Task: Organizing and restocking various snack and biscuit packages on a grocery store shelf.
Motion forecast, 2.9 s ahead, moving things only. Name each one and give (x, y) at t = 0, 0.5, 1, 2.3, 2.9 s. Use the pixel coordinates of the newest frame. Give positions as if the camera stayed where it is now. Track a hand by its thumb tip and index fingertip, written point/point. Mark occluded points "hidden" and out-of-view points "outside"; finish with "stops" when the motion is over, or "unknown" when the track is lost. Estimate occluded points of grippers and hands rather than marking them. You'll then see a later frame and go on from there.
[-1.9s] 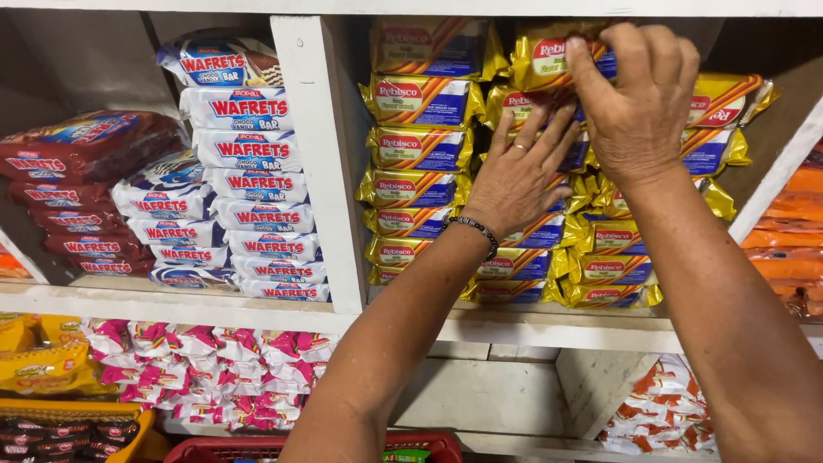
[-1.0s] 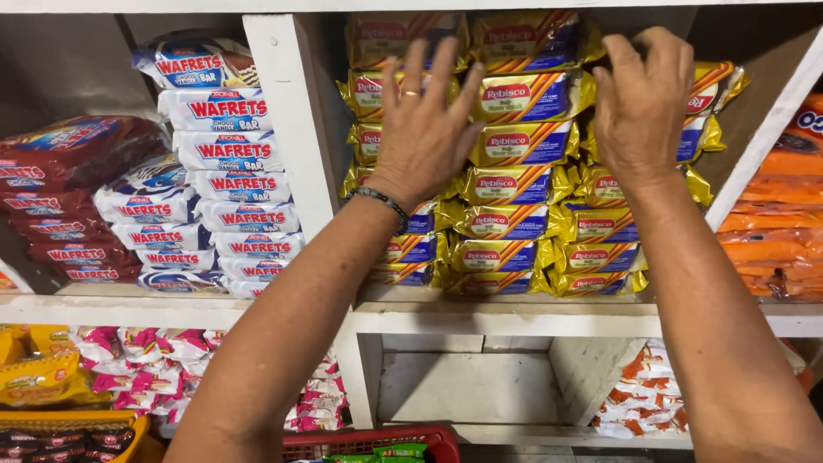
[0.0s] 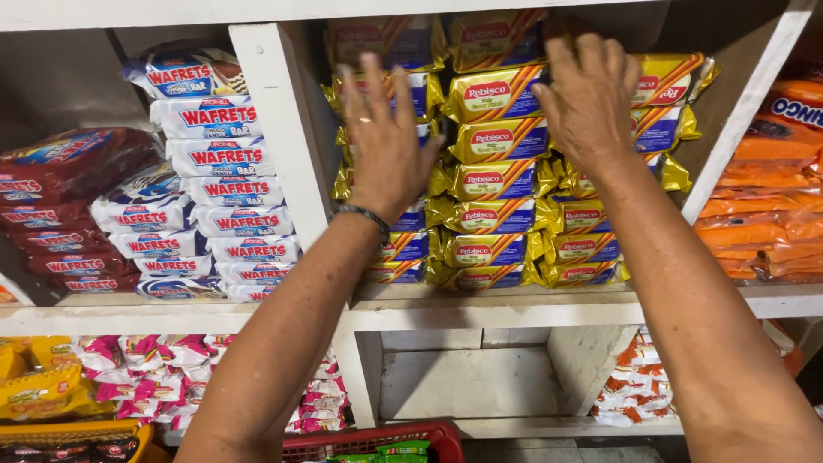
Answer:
left hand: (443, 133)/(399, 67) (515, 194)/(497, 138) (493, 200)/(462, 144) (396, 326)/(445, 332) (149, 375)/(135, 339)
right hand: (537, 85)/(549, 39) (563, 76)/(577, 73) (577, 76)/(581, 75) (412, 448)/(379, 376) (243, 276)/(214, 232)

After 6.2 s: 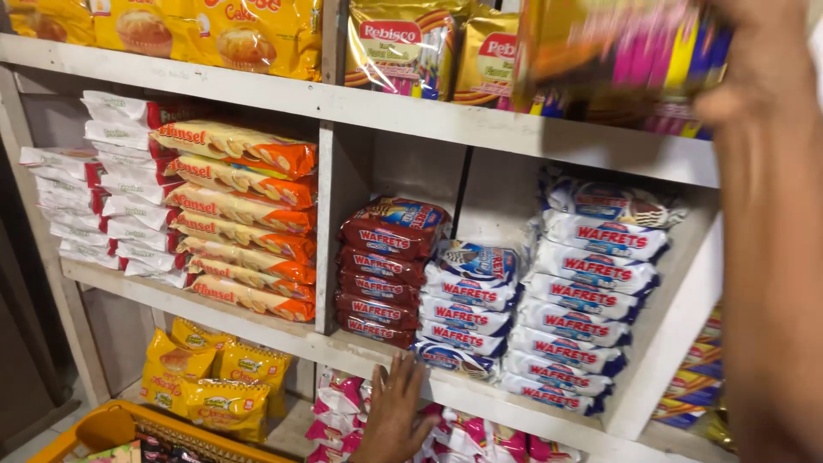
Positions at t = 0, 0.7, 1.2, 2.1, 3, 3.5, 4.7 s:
gold Rebisco Flavor Bunch pack: hidden (715, 427) outside outside outside outside outside
left hand: (439, 421)/(426, 363) outside/(667, 426) outside outside outside outside outside

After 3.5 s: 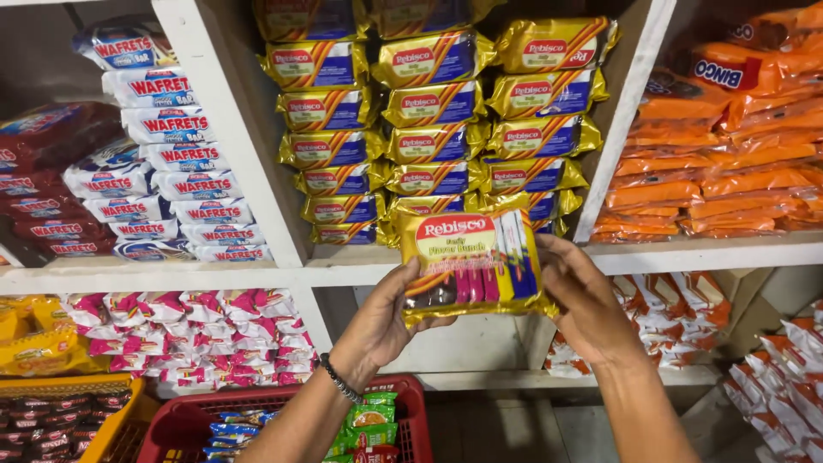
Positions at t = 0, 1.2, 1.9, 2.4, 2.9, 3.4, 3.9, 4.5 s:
gold Rebisco Flavor Bunch pack: (471, 261) (475, 329) (593, 111) (574, 67) (562, 47) (559, 15) (552, 4) (543, 2)
left hand: (410, 257)/(434, 270) (425, 289)/(457, 296) (489, 121)/(485, 98) (508, 149)/(501, 57) (500, 129)/(496, 63) (491, 120)/(487, 67) (492, 128)/(484, 67) (482, 126)/(477, 56)
right hand: (551, 268)/(537, 239) (528, 345)/(526, 297) (614, 140)/(641, 133) (585, 104)/(575, 84) (580, 77)/(571, 42) (581, 25)/outside (571, 12)/outside (496, 48)/(518, 20)

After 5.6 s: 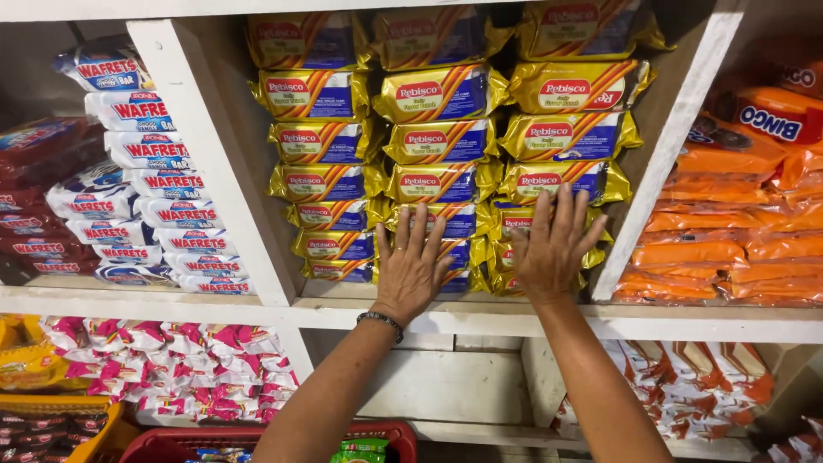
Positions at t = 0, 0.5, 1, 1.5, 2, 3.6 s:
left hand: (452, 257)/(443, 216) (526, 283)/(501, 256) (507, 254)/(499, 246) (506, 258)/(496, 248) (521, 260)/(504, 222) outside
right hand: (511, 229)/(543, 187) (544, 229)/(563, 203) (597, 223)/(603, 224) (606, 232)/(612, 225) (615, 186)/(621, 182) unknown

